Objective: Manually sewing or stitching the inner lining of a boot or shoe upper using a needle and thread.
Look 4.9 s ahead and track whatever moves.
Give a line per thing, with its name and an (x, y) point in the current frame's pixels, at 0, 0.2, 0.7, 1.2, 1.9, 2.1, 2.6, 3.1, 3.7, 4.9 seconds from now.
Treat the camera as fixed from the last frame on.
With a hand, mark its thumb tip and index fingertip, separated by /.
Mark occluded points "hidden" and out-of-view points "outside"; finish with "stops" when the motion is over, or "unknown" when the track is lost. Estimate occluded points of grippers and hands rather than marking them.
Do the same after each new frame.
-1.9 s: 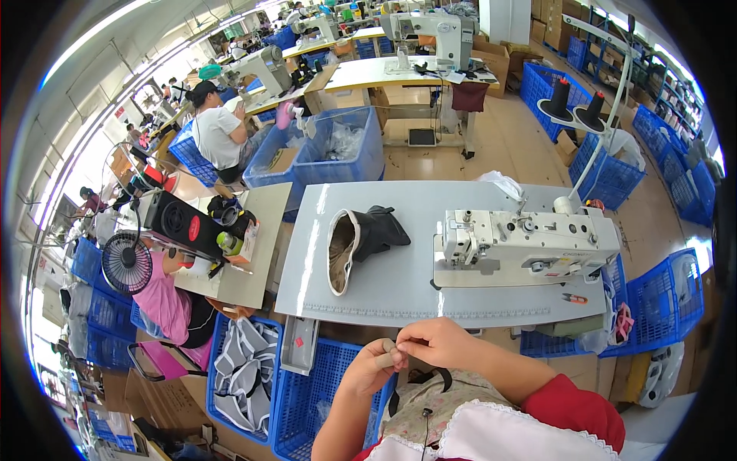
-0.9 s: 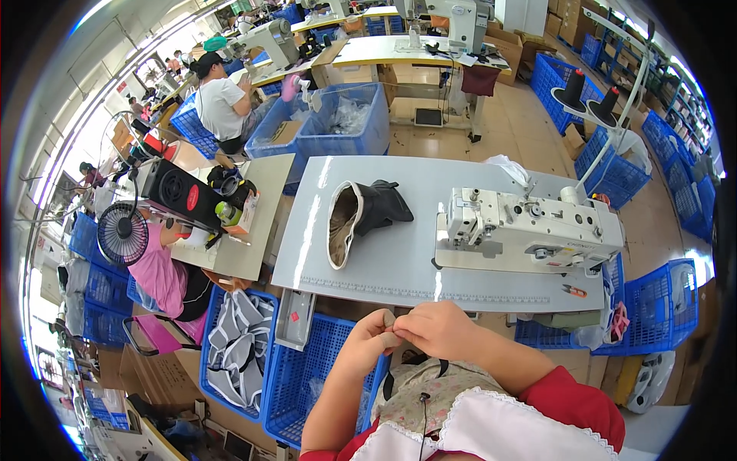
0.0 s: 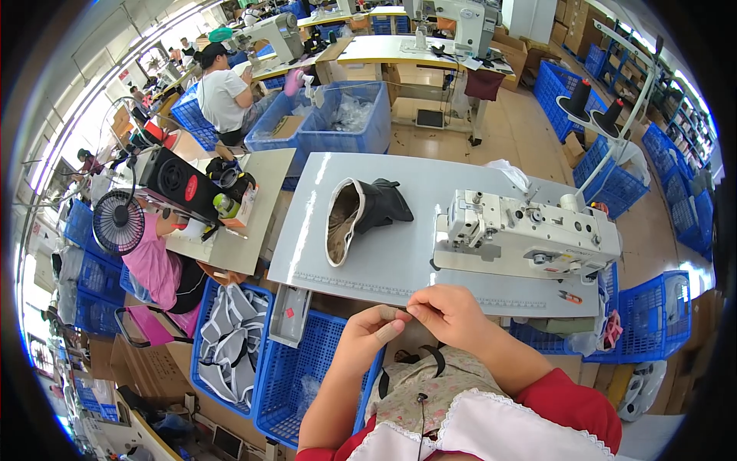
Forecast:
black boot upper with brown lining: (362, 212) (362, 212) (362, 212) (362, 212) (362, 212) (362, 212) (362, 212) (362, 212) (365, 224) (351, 246)
sewing needle with dark thread: (407, 310) (405, 308) (409, 298) (441, 308) (502, 250) (479, 221) (425, 216) (383, 235) hidden hidden
left hand: (403, 326)/(406, 315) (401, 315)/(401, 305) (398, 319)/(400, 323) (346, 319)/(349, 324) (377, 326)/(378, 334) (372, 324)/(373, 332) (360, 326)/(360, 329) (321, 251)/(323, 249) (344, 229)/(335, 231) (317, 270)/(319, 262)
right hand: (414, 310)/(414, 306) (413, 309)/(413, 306) (415, 298)/(417, 294) (452, 313)/(448, 311) (521, 241)/(515, 234) (498, 204)/(490, 208) (425, 205)/(417, 205) (387, 236)/(390, 223) (363, 245)/(387, 222) (417, 245)/(411, 229)

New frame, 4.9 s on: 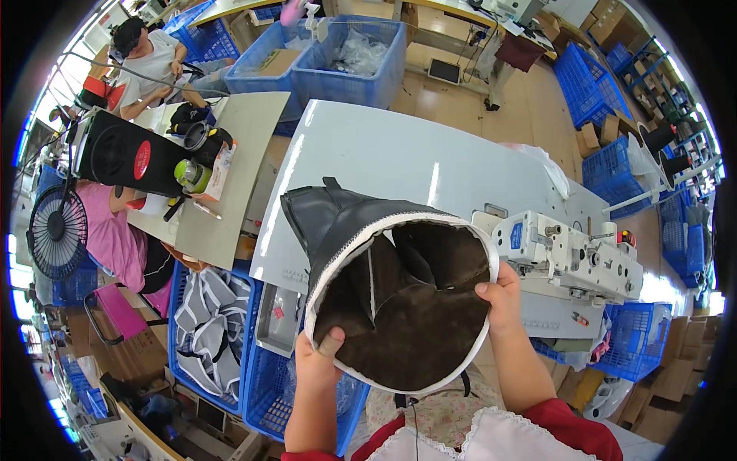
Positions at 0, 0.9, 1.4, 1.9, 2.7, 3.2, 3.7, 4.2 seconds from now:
black boot upper with brown lining: (389, 288) (382, 293) (381, 338) (430, 376) (401, 321) (387, 338) (377, 335) (370, 313)
left hand: (341, 330)/(336, 303) (355, 348)/(349, 333) (334, 356)/(286, 329) (367, 360)/(360, 350) (327, 348)/(327, 325) (346, 347)/(337, 321) (330, 350)/(332, 333) (347, 342)/(350, 328)
right hand: (478, 289)/(472, 264) (453, 289)/(458, 264) (413, 332)/(407, 321) (386, 344)/(385, 317) (485, 317)/(500, 281) (450, 315)/(456, 311) (448, 295)/(447, 285) (425, 349)/(422, 338)

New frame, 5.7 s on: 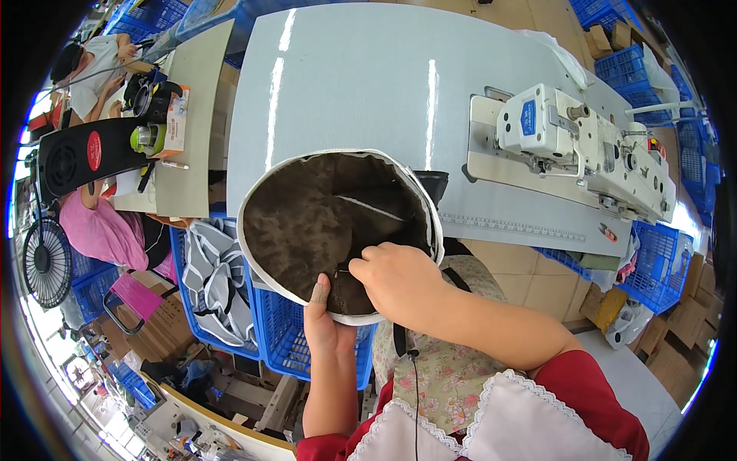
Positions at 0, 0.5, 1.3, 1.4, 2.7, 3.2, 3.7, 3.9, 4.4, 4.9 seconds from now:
sewing needle with dark thread: (344, 271) (346, 272) (343, 272) (343, 271) hidden (300, 213) (444, 127) (497, 118) (352, 195) (339, 271)
left hand: (319, 278)/(332, 263) (321, 279)/(332, 266) (330, 281)/(332, 266) (330, 281)/(332, 266) (337, 276)/(324, 255) (334, 276)/(321, 252) (323, 272)/(316, 254) (322, 271)/(319, 254) (320, 273)/(322, 257) (321, 277)/(326, 262)
right hand: (372, 282)/(369, 277) (373, 285)/(370, 279) (367, 281)/(363, 275) (366, 280)/(361, 272) (342, 269)/(345, 265) (296, 202)/(301, 212) (459, 83)/(413, 104) (522, 75)/(457, 81) (377, 234)/(375, 214) (358, 274)/(362, 273)

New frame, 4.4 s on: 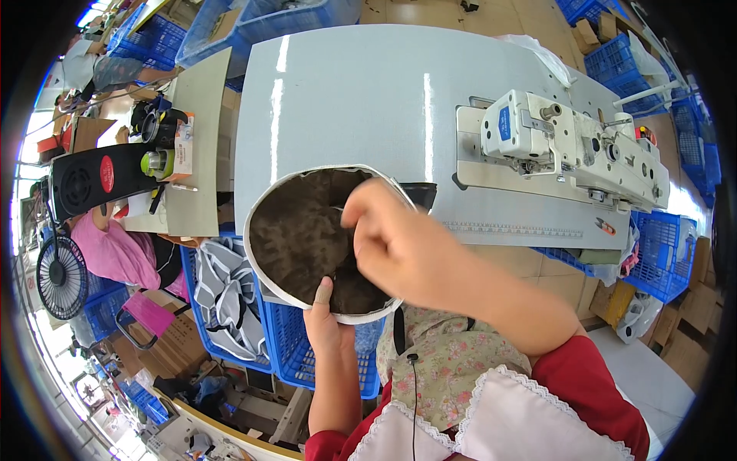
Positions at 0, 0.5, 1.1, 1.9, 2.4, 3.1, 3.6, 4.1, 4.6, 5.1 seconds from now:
sewing needle with dark thread: (340, 209) (339, 279) (338, 279) (337, 279) (338, 281) (328, 251) (318, 219) (395, 220) (482, 167) (342, 274)
left hand: (323, 282)/(325, 268) (324, 286)/(329, 272) (323, 286)/(328, 272) (326, 286)/(325, 274) (327, 287)/(320, 273) (341, 284)/(323, 265) (336, 282)/(319, 259) (325, 281)/(319, 266) stops
right hand: (363, 240)/(361, 223) (357, 280)/(361, 280) (356, 283)/(358, 281) (352, 284)/(353, 282) (357, 287)/(359, 285) (336, 278)/(343, 273) (320, 209)/(321, 219) (406, 218)/(398, 215) (474, 183)/(462, 172) (359, 273)/(360, 271)

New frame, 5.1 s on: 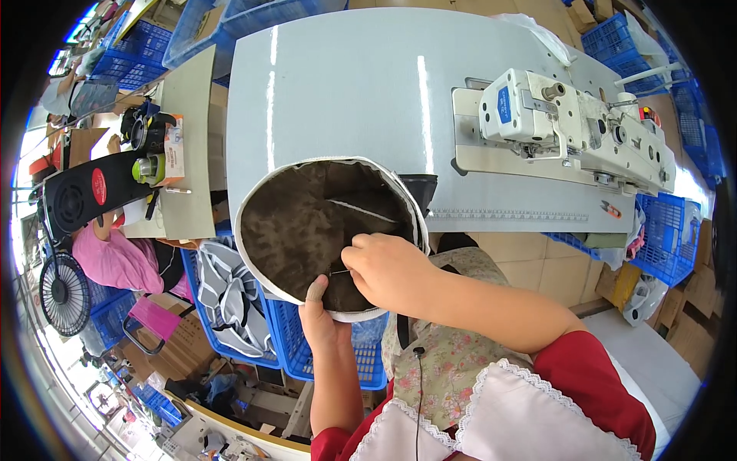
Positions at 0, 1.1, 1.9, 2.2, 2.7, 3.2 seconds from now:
sewing needle with dark thread: (340, 272) (333, 273) (338, 270) (335, 273) (339, 256) (351, 209)
left hand: (320, 279)/(320, 261) (320, 279)/(324, 268) (325, 280)/(319, 262) (331, 282)/(319, 264) (336, 276)/(325, 258) (327, 278)/(320, 261)
right hand: (357, 270)/(359, 268) (356, 278)/(351, 273) (356, 277)/(355, 271) (350, 277)/(354, 275) (306, 271)/(309, 261) (365, 203)/(359, 207)

